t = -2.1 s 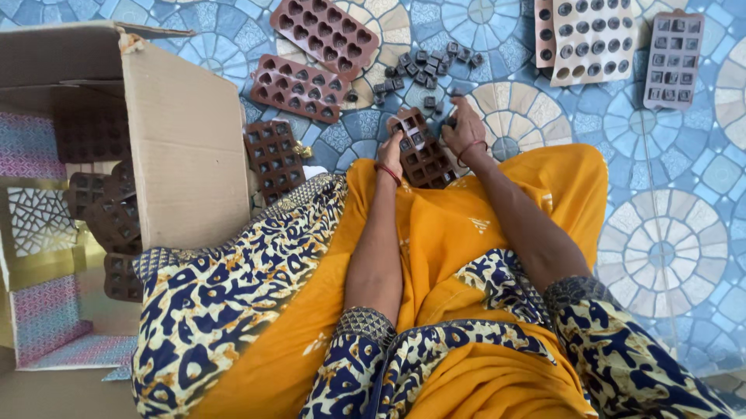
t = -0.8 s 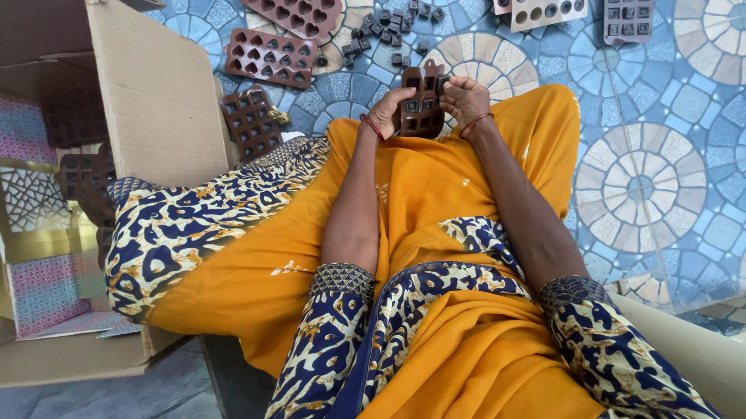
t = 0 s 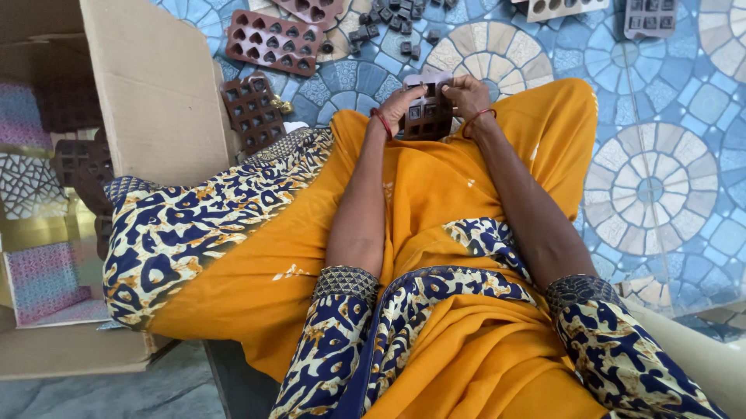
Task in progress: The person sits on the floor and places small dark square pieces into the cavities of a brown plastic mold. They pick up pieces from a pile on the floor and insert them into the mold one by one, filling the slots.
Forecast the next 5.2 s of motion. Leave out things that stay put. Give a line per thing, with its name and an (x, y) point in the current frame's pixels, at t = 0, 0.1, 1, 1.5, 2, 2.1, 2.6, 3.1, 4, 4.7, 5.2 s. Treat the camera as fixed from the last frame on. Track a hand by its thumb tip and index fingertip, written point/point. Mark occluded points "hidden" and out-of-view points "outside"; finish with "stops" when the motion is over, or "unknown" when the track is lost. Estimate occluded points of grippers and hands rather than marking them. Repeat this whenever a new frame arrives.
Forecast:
brown square-cavity mold: (428, 108) (422, 111) (398, 97) (413, 99) (422, 105) (422, 106) (408, 105) (393, 100) (405, 101) (421, 106) (422, 104)
small dark square piece: hidden hidden (422, 66) (423, 70) (432, 79) (431, 82) hidden hidden hidden hidden hidden
small dark square piece: hidden hidden hidden hidden hidden hidden (439, 83) (439, 83) (405, 75) (424, 82) (411, 83)
left hand: (423, 88)/(426, 87) (416, 87)/(416, 92) (378, 80)/(387, 78) (403, 76)/(416, 71) (415, 82)/(425, 80) (417, 84)/(427, 82) (391, 81)/(394, 82) (374, 80)/(378, 78) (393, 68)/(410, 73) (413, 75)/(426, 79) (414, 88)/(416, 82)
right hand: (445, 88)/(448, 86) (441, 90)/(446, 88) (418, 74)/(423, 57) (416, 80)/(426, 61) (436, 85)/(443, 78) (436, 86)/(445, 82) (455, 74)/(458, 75) (447, 89)/(450, 74) (407, 86)/(410, 68) (426, 89)/(432, 80) (445, 75)/(449, 81)

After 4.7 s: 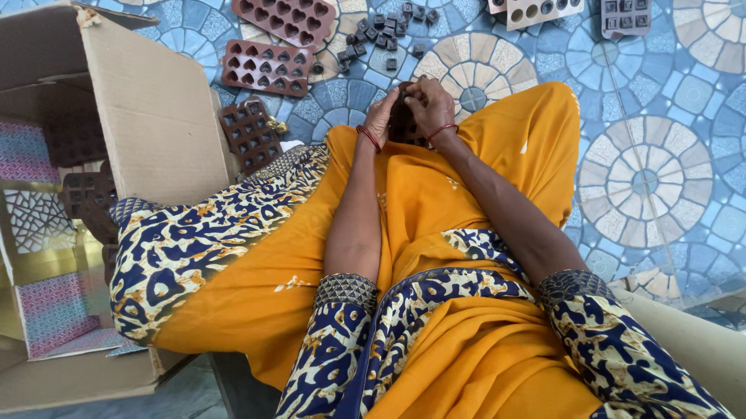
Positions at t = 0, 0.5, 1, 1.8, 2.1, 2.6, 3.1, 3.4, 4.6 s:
brown square-cavity mold: (404, 116) (407, 115) (393, 117) (386, 121) (386, 112) (391, 117) (397, 112) (397, 104) (375, 113)
small dark square piece: hidden hidden hidden (424, 87) (412, 104) (416, 111) (414, 103) hidden hidden
left hand: (394, 87)/(408, 90) (397, 100)/(400, 94) (377, 97)/(378, 96) (369, 100)/(372, 99) (375, 97)/(375, 96) (391, 108)/(391, 105) (393, 103)/(399, 100) (396, 104)/(400, 99) (366, 101)/(364, 101)
right hand: (408, 100)/(413, 91) (426, 85)/(431, 90) (428, 94)/(431, 93) (423, 81)/(425, 77) (415, 106)/(413, 97) (419, 117)/(416, 110) (418, 108)/(422, 98) (418, 107)/(424, 100) (426, 94)/(427, 91)

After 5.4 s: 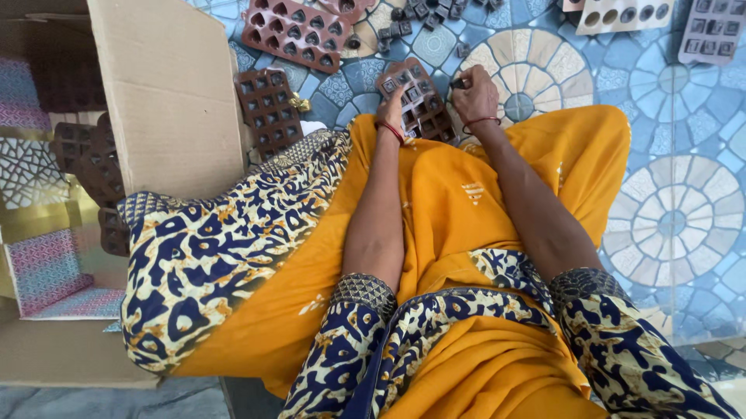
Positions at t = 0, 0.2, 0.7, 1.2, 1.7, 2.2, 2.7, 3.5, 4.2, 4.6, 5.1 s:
brown square-cavity mold: (416, 102) (414, 98) (426, 96) (431, 100) (420, 100) (422, 102) (418, 99) (432, 96) (443, 96) (427, 102) (420, 107)
small dark square piece: (459, 84) (439, 97) (434, 102) (436, 105) hidden hidden hidden hidden hidden hidden hidden
handful of dark square pieces: hidden hidden hidden hidden (460, 4) (452, 4) (462, 69) (484, 90) stops
left hand: (400, 79)/(402, 86) (400, 79)/(403, 81) (413, 83)/(425, 83) (418, 82)/(429, 84) (399, 80)/(401, 83) (402, 86)/(405, 90) (399, 82)/(402, 84) (423, 86)/(426, 87) (427, 87)/(432, 82) (413, 83)/(414, 85) (399, 93)/(398, 105)
right hand: (458, 89)/(463, 75) (439, 104)/(440, 88) (437, 110)/(440, 101) (441, 108)/(452, 105) (467, 77)/(465, 73) (448, 29)/outside (459, 88)/(462, 74) (439, 114)/(445, 103) (445, 111)/(454, 110) (441, 117)/(455, 119) (465, 85)/(471, 77)

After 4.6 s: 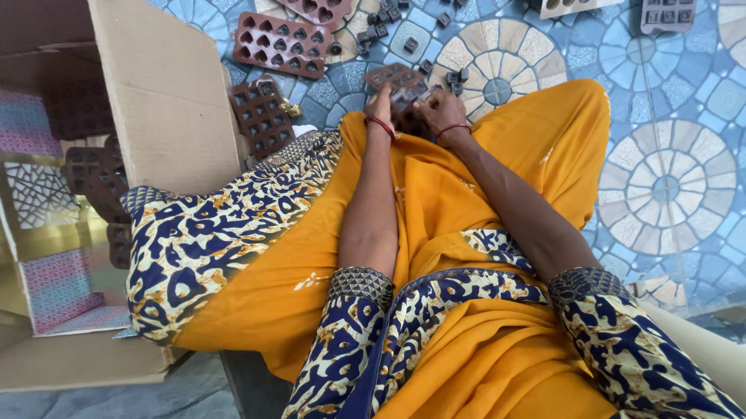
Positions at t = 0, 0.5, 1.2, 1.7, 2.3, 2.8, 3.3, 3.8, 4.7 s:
small dark square piece: hidden (424, 72) (430, 80) (430, 96) (417, 103) (417, 104) (415, 101) (412, 101) hidden
left hand: (388, 79)/(389, 82) (376, 91)/(377, 104) (382, 82)/(385, 78) (391, 90)/(387, 94) stops
right hand: (416, 106)/(430, 107) (436, 75)/(441, 66) (429, 87)/(435, 72) (430, 104)/(434, 89) (423, 108)/(420, 95) (423, 103)/(419, 97) (419, 105)/(421, 96) (418, 110)/(422, 100) (418, 108)/(419, 103)

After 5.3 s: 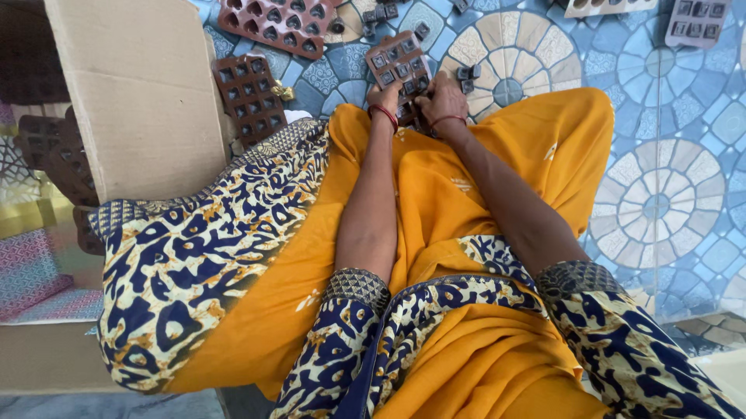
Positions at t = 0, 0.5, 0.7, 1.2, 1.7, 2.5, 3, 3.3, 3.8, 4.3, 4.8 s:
small dark square piece: hidden (440, 87) (442, 96) (418, 99) hidden hidden hidden hidden hidden hidden hidden
small dark square piece: hidden hidden hidden hidden hidden hidden hidden hidden hidden (441, 53) (429, 94)
right hand: (418, 99)/(434, 90) (439, 95)/(445, 92) (432, 103)/(440, 93) (420, 105)/(431, 102) (433, 100)/(441, 84) (428, 97)/(433, 91) (443, 85)/(446, 89) (439, 88)/(445, 92) (446, 70)/(456, 68) (443, 62)/(441, 53) (430, 104)/(434, 91)

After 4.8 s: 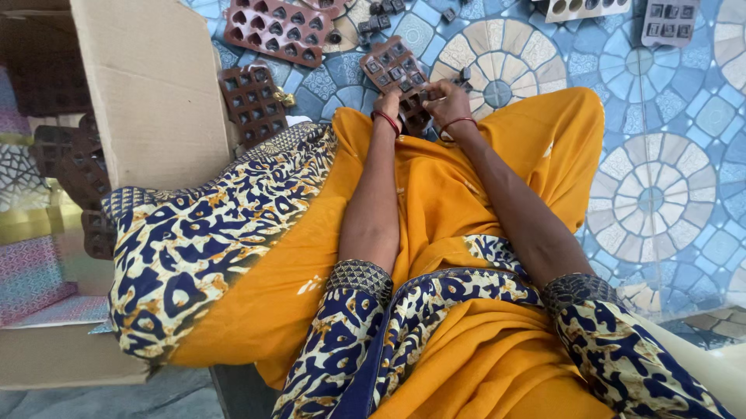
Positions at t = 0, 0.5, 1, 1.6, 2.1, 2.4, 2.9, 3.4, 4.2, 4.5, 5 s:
small dark square piece: (424, 95) (414, 105) (412, 104) hidden hidden hidden hidden hidden hidden hidden hidden
right hand: (425, 104)/(428, 92) (417, 113)/(419, 97) (417, 110)/(418, 99) (415, 111)/(419, 99) (422, 104)/(425, 104) (416, 107)/(428, 105) (477, 89)/(482, 82) (463, 102)/(469, 91) (412, 110)/(419, 103) (410, 111)/(415, 107) (406, 110)/(416, 105)

